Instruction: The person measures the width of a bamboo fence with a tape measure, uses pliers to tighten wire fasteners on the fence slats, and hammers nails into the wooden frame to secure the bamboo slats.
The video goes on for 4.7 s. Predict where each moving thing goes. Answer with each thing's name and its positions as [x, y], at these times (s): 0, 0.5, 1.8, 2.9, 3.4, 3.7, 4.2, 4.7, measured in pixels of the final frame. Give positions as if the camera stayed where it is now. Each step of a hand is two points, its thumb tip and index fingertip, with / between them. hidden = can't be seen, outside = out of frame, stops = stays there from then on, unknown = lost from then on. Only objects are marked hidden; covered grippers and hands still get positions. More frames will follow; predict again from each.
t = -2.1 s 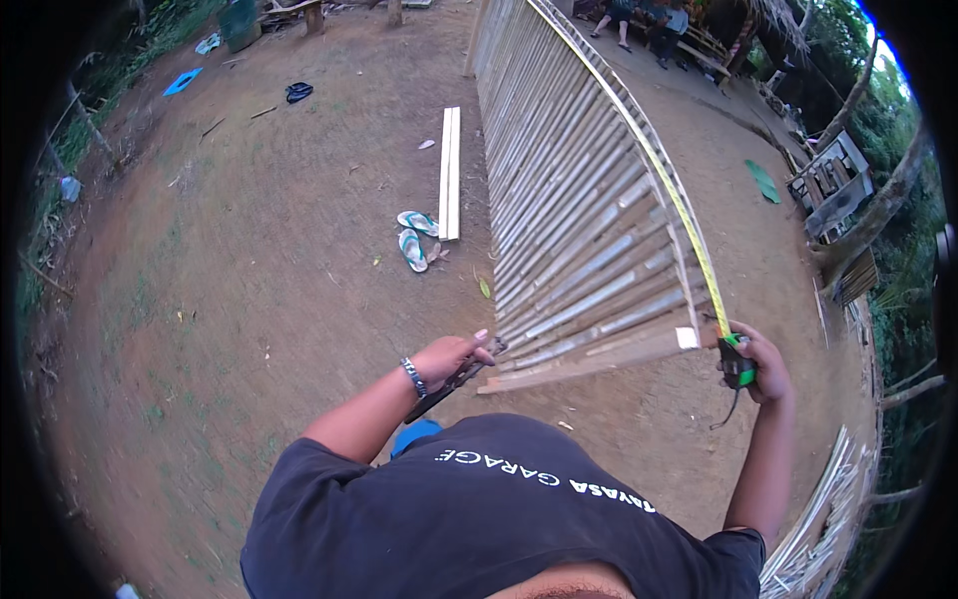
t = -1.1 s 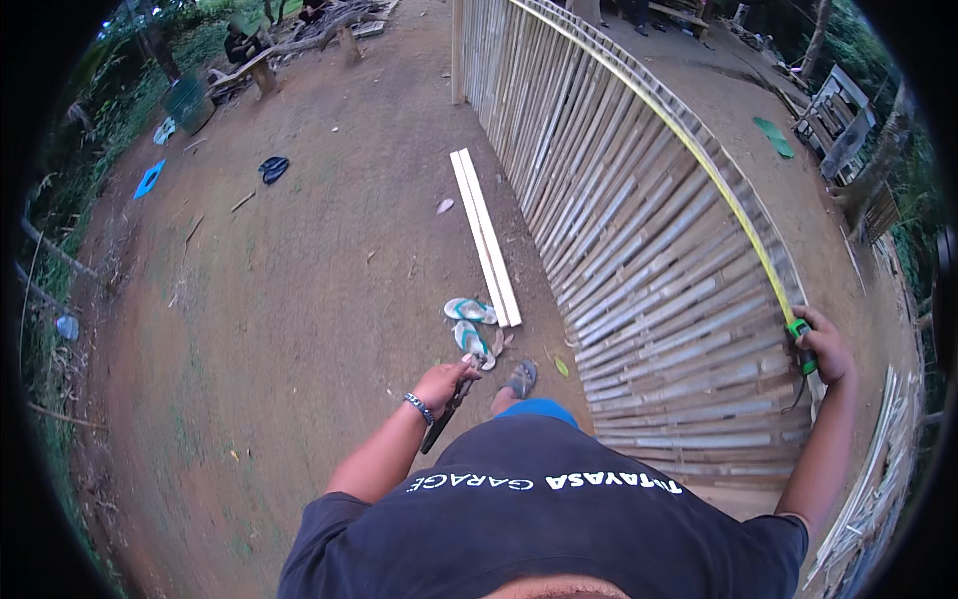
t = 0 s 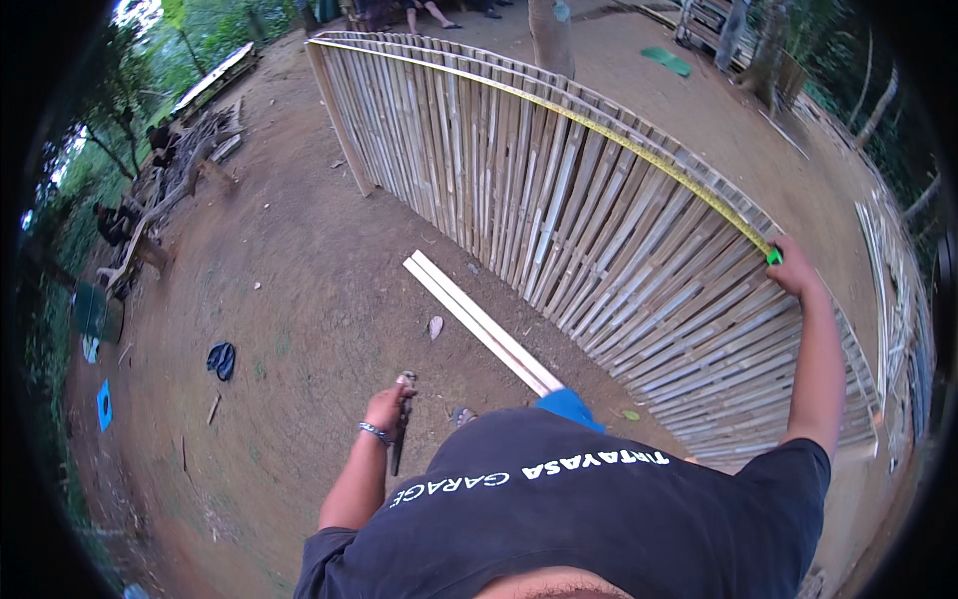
green and black tape measure: [774, 256] [723, 206] [686, 187] [666, 172] [646, 159] [643, 158] [644, 159] [637, 154]
long metal pincer pliers: [401, 422] [367, 355] [334, 296] [376, 264] [376, 271] [375, 287] [378, 289] [376, 295]
left hand: [399, 379]/[415, 394] [374, 315]/[383, 331] [339, 302]/[332, 306] [376, 271]/[373, 270] [377, 279]/[372, 279] [375, 294]/[371, 295] [379, 297]/[374, 293] [375, 305]/[369, 302]
right hand: [772, 271]/[770, 243] [722, 219]/[720, 194] [686, 197]/[686, 177] [668, 181]/[667, 160] [649, 166]/[650, 147] [648, 167]/[648, 145] [647, 167]/[645, 147] [640, 162]/[641, 142]

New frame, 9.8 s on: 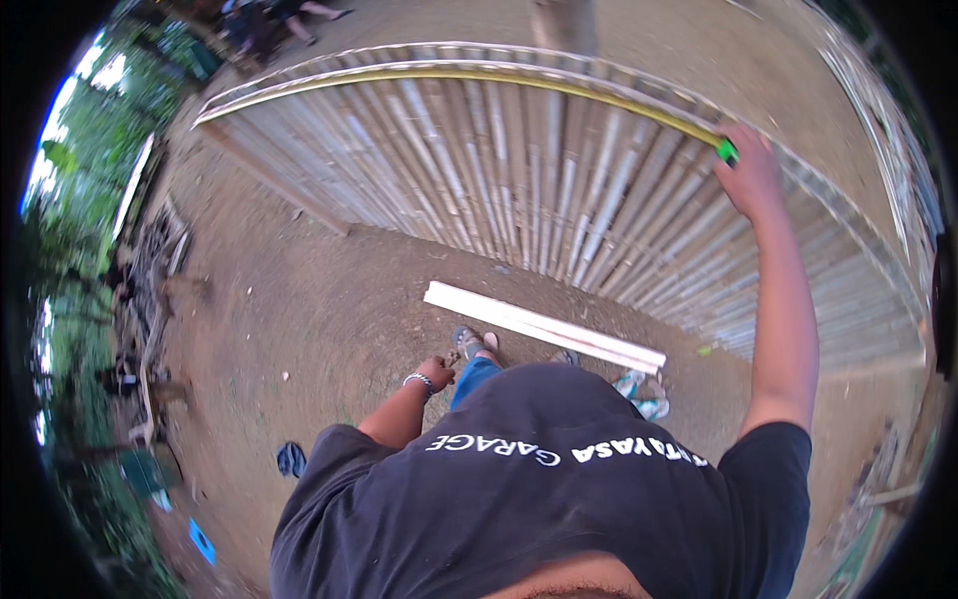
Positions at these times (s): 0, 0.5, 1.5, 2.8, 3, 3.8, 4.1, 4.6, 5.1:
long metal pincer pliers: [451, 361] [468, 329] [598, 116] [547, 108] [540, 107] [527, 90] [529, 81] [530, 77] [538, 73]
left hand: [453, 376]/[445, 371] [468, 335]/[467, 340] [639, 122]/[632, 98] [587, 113]/[584, 95] [581, 110]/[578, 89] [567, 93]/[560, 81] [569, 89]/[559, 71] stops
right hand: [725, 159]/[722, 130] [723, 161]/[719, 131] [716, 165]/[715, 133] [709, 176]/[708, 151] [710, 177]/[709, 151] [718, 172]/[717, 139] [718, 162]/[716, 131] stops

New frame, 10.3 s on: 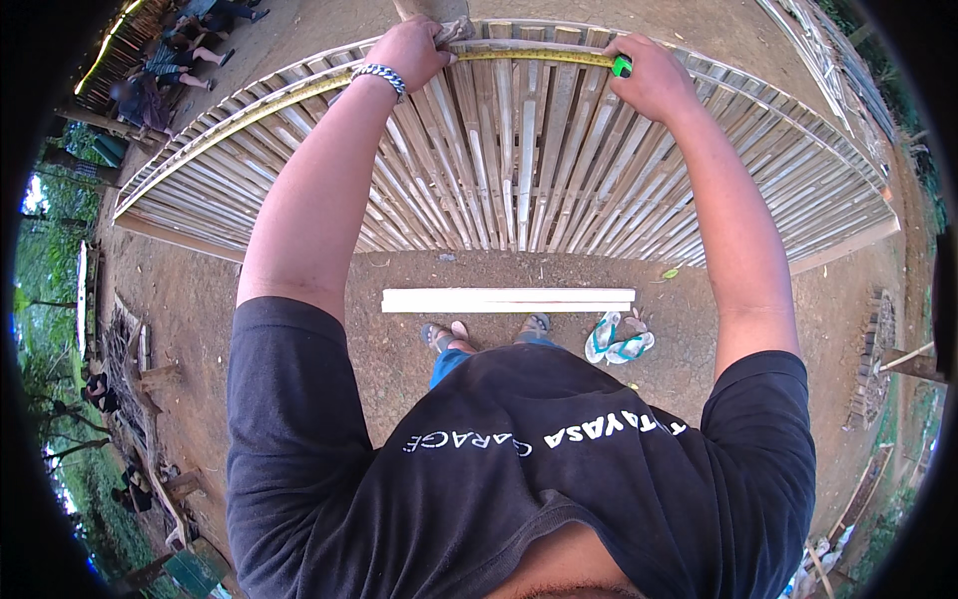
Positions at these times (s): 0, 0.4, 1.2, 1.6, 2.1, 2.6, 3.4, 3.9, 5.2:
green and black tape measure: [621, 66] [621, 66] [615, 99] [553, 225] [507, 280] [510, 295] [552, 313] [491, 312] [488, 361]
long metal pincer pliers: [419, 46] [410, 61] [392, 90] [401, 215] [436, 324] [437, 333] [457, 331] [453, 326] [517, 334]
right hand: [620, 75]/[613, 52] [620, 74]/[613, 52] [617, 113]/[606, 81] [550, 244]/[531, 211] [506, 297]/[483, 258] [509, 312]/[495, 261] [547, 327]/[552, 277] [488, 308]/[483, 284] [530, 291]/[526, 301]

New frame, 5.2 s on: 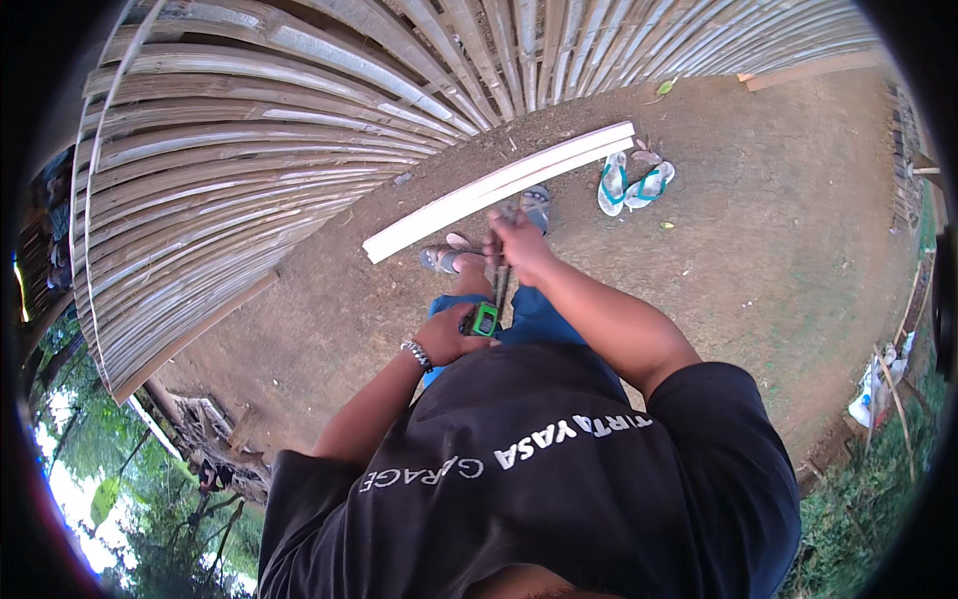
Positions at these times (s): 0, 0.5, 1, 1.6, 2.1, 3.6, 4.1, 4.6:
green and black tape measure: [482, 320] [462, 221] [454, 172] stops
long metal pincer pliers: [501, 270] [576, 299] [490, 274] [335, 145] [301, 105] [285, 81] [307, 73] [314, 55]
left hand: [490, 345]/[474, 310] [464, 241]/[452, 209] [418, 222]/[397, 189] unknown
right hand: [493, 210]/[496, 221] [563, 284]/[562, 279] [481, 277]/[478, 264] [340, 202]/[336, 102] [316, 160]/[303, 47] [257, 111]/[290, 26] [276, 96]/[299, 19] [278, 67]/[297, 37]

